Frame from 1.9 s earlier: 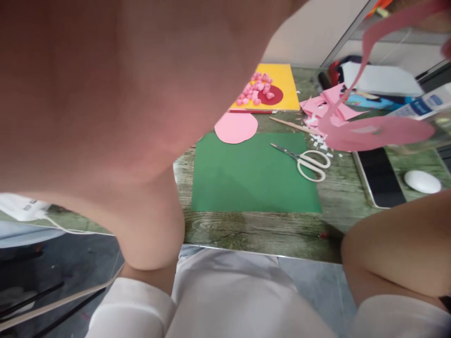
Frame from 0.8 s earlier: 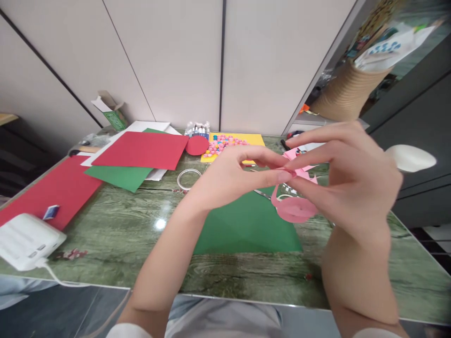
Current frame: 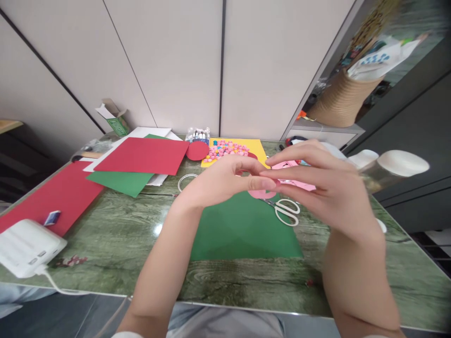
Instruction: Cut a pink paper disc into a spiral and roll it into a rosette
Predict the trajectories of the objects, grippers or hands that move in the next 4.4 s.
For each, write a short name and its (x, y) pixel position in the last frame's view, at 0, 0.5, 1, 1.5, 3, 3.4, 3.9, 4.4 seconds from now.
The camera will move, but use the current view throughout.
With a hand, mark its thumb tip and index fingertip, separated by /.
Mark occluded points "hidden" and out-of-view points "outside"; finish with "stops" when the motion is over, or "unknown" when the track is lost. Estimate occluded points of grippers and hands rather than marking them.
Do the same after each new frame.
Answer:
pink paper spiral: (264, 191) (284, 175) (272, 187) (276, 176) (274, 181) (276, 182) (283, 173) (268, 185)
left hand: (279, 184)/(273, 189) (289, 179)/(292, 180) (280, 172)/(280, 179) (283, 168)/(286, 171) (282, 175)/(285, 176) (281, 173)/(283, 177) (289, 175)/(290, 175) (281, 179)/(280, 184)
right hand: (274, 182)/(263, 178) (277, 174)/(276, 172) (277, 176)/(264, 172) (274, 168)/(278, 167) (281, 175)/(274, 171) (280, 173)/(274, 170) (277, 171)/(279, 170) (279, 178)/(266, 174)

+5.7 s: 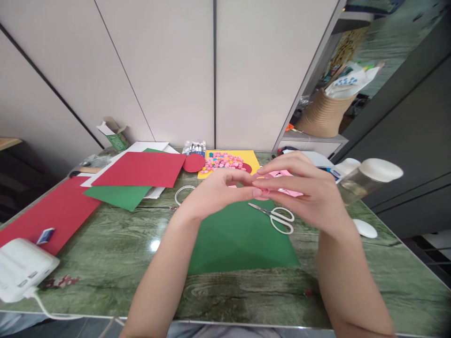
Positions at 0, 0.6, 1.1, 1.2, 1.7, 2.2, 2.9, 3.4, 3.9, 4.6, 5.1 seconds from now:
pink paper spiral: (263, 193) (272, 186) (265, 195) (267, 198) (269, 185) (267, 195) (270, 188) (269, 189) (274, 189) (266, 195) (271, 187)
left hand: (265, 191)/(268, 193) (273, 188)/(273, 187) (268, 197)/(267, 199) (269, 192)/(267, 197) (275, 186)/(274, 190) (269, 193)/(268, 198) (276, 187)/(277, 189) (270, 190)/(271, 192) (275, 192)/(275, 194) (269, 195)/(268, 198) (274, 188)/(276, 190)
right hand: (263, 190)/(255, 187) (264, 185)/(268, 185) (264, 196)/(257, 191) (264, 192)/(259, 188) (262, 183)/(269, 186) (265, 196)/(255, 190) (265, 185)/(264, 183) (267, 191)/(258, 187) (266, 190)/(270, 192) (266, 196)/(260, 194) (264, 186)/(268, 187)

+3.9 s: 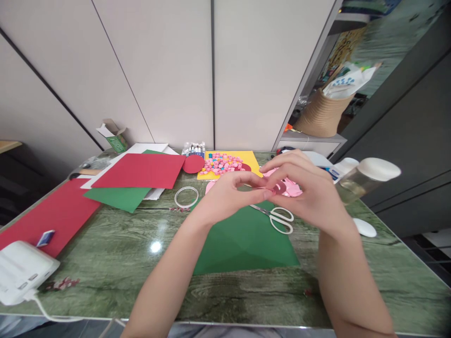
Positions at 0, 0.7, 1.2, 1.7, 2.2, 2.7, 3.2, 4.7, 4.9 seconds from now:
pink paper spiral: (272, 190) (265, 195) (270, 187) (261, 207) (269, 185) (262, 203) (265, 190) (269, 180) (263, 189)
left hand: (273, 192)/(274, 195) (268, 196)/(266, 199) (273, 189)/(274, 191) (263, 208)/(262, 209) (272, 187)/(271, 188) (265, 207)/(262, 209) (267, 191)/(266, 195) (272, 182)/(272, 185) (265, 188)/(264, 191)
right hand: (264, 190)/(268, 192) (265, 196)/(258, 195) (263, 187)/(267, 188) (261, 208)/(253, 207) (263, 183)/(266, 184) (262, 206)/(253, 204) (263, 189)/(262, 189) (264, 180)/(268, 181) (264, 188)/(262, 185)

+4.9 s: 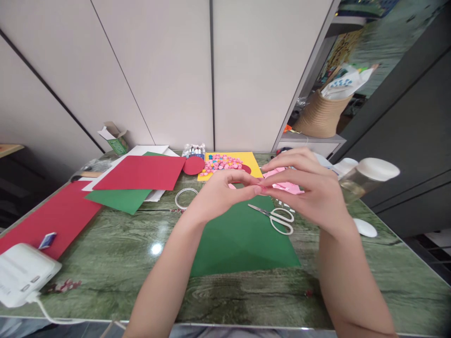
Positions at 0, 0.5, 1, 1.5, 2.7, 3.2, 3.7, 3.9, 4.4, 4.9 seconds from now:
pink paper spiral: (262, 190) (260, 198) (265, 185) (261, 211) (260, 199) (268, 186) (263, 206) (265, 196) (268, 186) (263, 196)
left hand: (264, 189)/(263, 192) (261, 193)/(262, 199) (269, 186)/(269, 188) (262, 211)/(262, 212) (262, 199)/(262, 205) (271, 184)/(275, 188) (264, 206)/(262, 209) (266, 194)/(266, 199) (268, 188)/(272, 189) (265, 194)/(265, 201)
right hand: (263, 188)/(261, 186) (261, 195)/(257, 192) (265, 185)/(264, 182) (262, 210)/(254, 208) (260, 201)/(257, 199) (265, 183)/(267, 182) (263, 208)/(256, 204) (265, 195)/(261, 192) (267, 189)/(264, 184) (263, 196)/(259, 194)

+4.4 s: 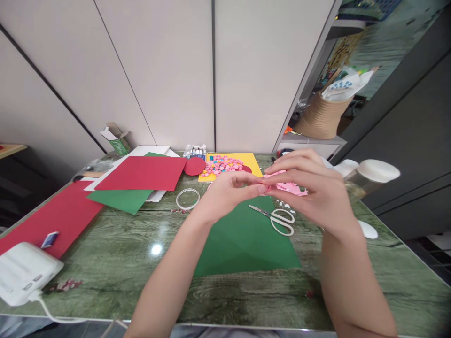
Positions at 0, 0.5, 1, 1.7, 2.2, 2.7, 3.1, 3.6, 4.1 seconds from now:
pink paper spiral: (268, 187) (263, 197) (269, 185) (268, 190) (265, 200) (267, 190) (265, 198) (267, 190) (266, 195)
left hand: (269, 188)/(273, 190) (265, 195)/(265, 201) (270, 183)/(275, 185) (270, 185)/(275, 190) (268, 196)/(269, 201) (269, 185)/(274, 190) (268, 194)/(272, 198) (269, 186)/(276, 188) (269, 190)/(273, 190)
right hand: (267, 189)/(264, 185) (263, 197)/(260, 195) (269, 185)/(265, 181) (266, 188)/(265, 184) (267, 199)/(262, 194) (266, 188)/(265, 184) (268, 197)/(262, 191) (268, 189)/(265, 185) (269, 193)/(264, 188)

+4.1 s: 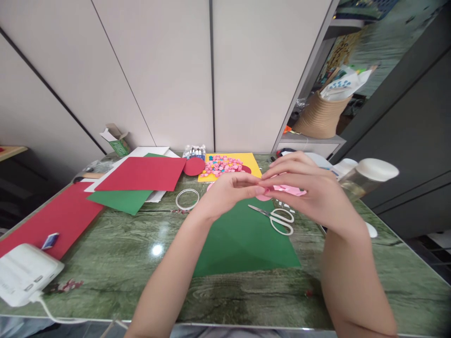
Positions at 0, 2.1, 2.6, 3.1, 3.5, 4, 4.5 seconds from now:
pink paper spiral: (264, 194) (254, 178) (252, 179) (255, 180) (257, 180) (267, 185) (263, 180)
left hand: (268, 190)/(272, 190) (256, 177)/(258, 174) (255, 177)/(256, 174) (257, 176)/(258, 176) (258, 175)/(264, 180) (263, 189)/(265, 184) (263, 185)/(263, 181)

